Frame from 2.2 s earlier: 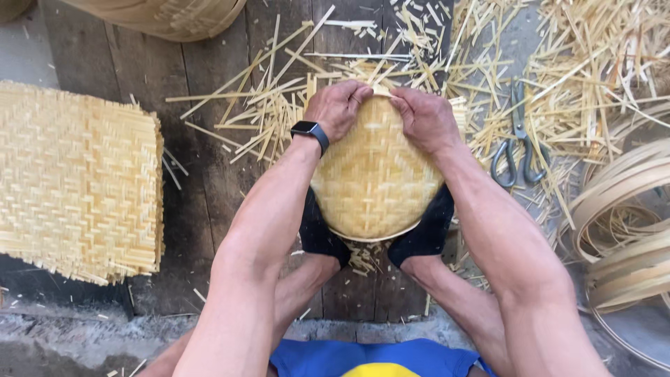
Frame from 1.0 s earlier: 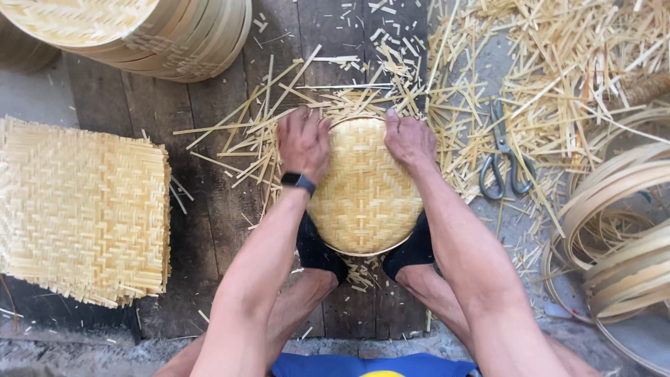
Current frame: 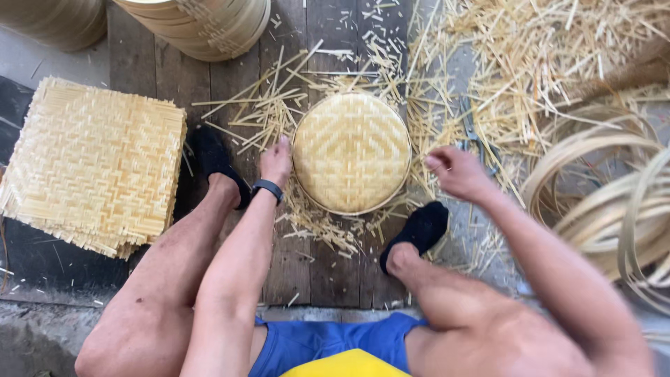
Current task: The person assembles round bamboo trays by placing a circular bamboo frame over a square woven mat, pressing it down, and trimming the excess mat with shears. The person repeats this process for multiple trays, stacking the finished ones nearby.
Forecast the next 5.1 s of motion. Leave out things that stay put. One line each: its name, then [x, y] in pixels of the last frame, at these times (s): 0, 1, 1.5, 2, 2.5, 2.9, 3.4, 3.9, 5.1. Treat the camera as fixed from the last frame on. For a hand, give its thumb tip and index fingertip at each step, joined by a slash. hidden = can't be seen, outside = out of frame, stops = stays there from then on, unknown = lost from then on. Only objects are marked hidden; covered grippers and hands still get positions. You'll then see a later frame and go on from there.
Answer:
round woven bamboo tray: [352, 153] [367, 149] [372, 160] [360, 161] [359, 162] [358, 164] [369, 151] [366, 154] [365, 161]
round wooden mold: hidden [367, 150] [372, 161] [360, 161] [359, 162] [358, 164] [369, 151] [366, 154] [365, 161]
metal shears: [471, 136] [471, 136] [471, 136] [471, 136] [478, 139] [425, 156] [436, 168] [442, 160] [414, 135]
left hand: [284, 138]/[286, 153] [349, 163]/[318, 143] [351, 178]/[341, 146] [389, 185]/[363, 136] [382, 197]/[380, 148] [385, 192]/[381, 146] [401, 174]/[397, 138] [384, 187]/[396, 151] [393, 179]/[365, 147]
right hand: [428, 158]/[432, 155] [382, 146]/[391, 113] [392, 157]/[393, 134] [464, 172]/[488, 160] [456, 159]/[461, 165] [417, 170]/[428, 180] [436, 182]/[452, 182] [447, 164]/[458, 166] [428, 152]/[441, 137]

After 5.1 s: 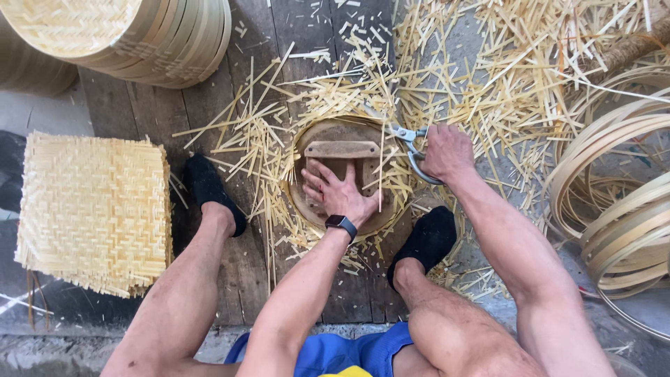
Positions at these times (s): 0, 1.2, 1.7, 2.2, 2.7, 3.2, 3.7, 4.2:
metal shears: [407, 135] [407, 151] [424, 143] [420, 162] [423, 161] [426, 160] [425, 158] [411, 152]
left hand: [381, 193]/[348, 160] [386, 194]/[346, 152] [378, 215]/[366, 163] [367, 228]/[376, 177] [357, 228]/[369, 181] [384, 209]/[352, 168] [369, 231]/[363, 182] [354, 241]/[364, 195]
right hand: [422, 154]/[436, 135] [421, 158]/[436, 144] [434, 172]/[456, 149] [433, 182]/[443, 163] [428, 170]/[445, 166] [431, 170]/[449, 164] [430, 169]/[449, 156] [416, 163]/[439, 148]

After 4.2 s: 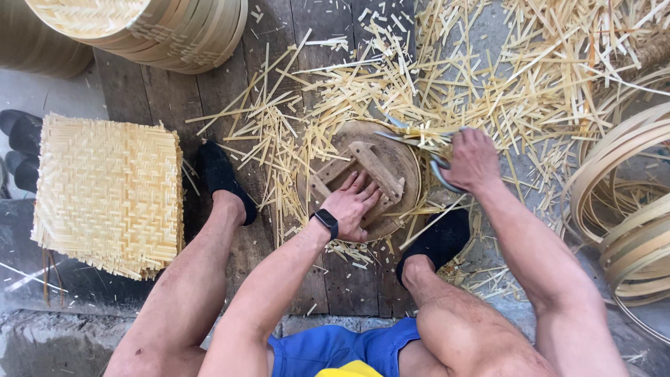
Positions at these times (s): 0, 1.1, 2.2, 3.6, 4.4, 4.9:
round woven bamboo tray: [362, 180] [349, 184] [352, 181] [354, 156] [310, 128] [347, 150]
round wooden mold: [362, 180] [349, 184] [352, 181] [358, 159] [390, 173] [370, 166]
metal shears: [429, 146] [489, 127] [498, 130] stops
left hand: [364, 234]/[377, 188] [343, 116]/[339, 110] [311, 141]/[302, 146] [330, 198]/[316, 192] [224, 106]/[229, 120] [413, 203]/[408, 168]
right hand: [433, 157]/[458, 142] [466, 162]/[485, 149] [404, 192]/[409, 192] [377, 179]/[384, 155] [435, 174]/[401, 175] [414, 212]/[417, 212]

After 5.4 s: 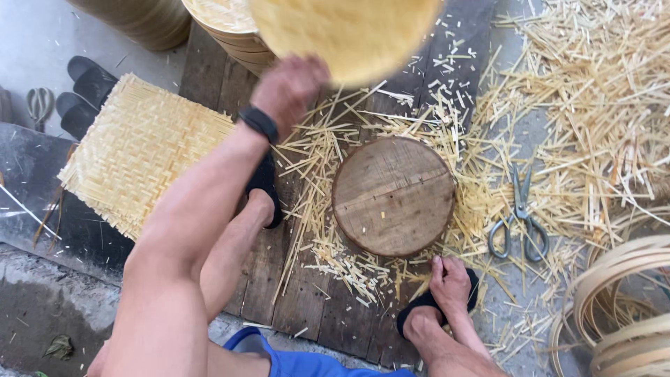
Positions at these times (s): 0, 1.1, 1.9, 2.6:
round woven bamboo tray: [343, 16] outside hidden hidden
square woven bamboo mat: [141, 152] [141, 152] [145, 154] [404, 201]
left hand: [296, 80]/[309, 65] [244, 35]/[259, 24] [176, 164]/[175, 171] [385, 259]/[381, 247]
right hand: [436, 258]/[438, 268] [435, 258]/[437, 266] [439, 262]/[445, 271] [457, 237]/[461, 228]

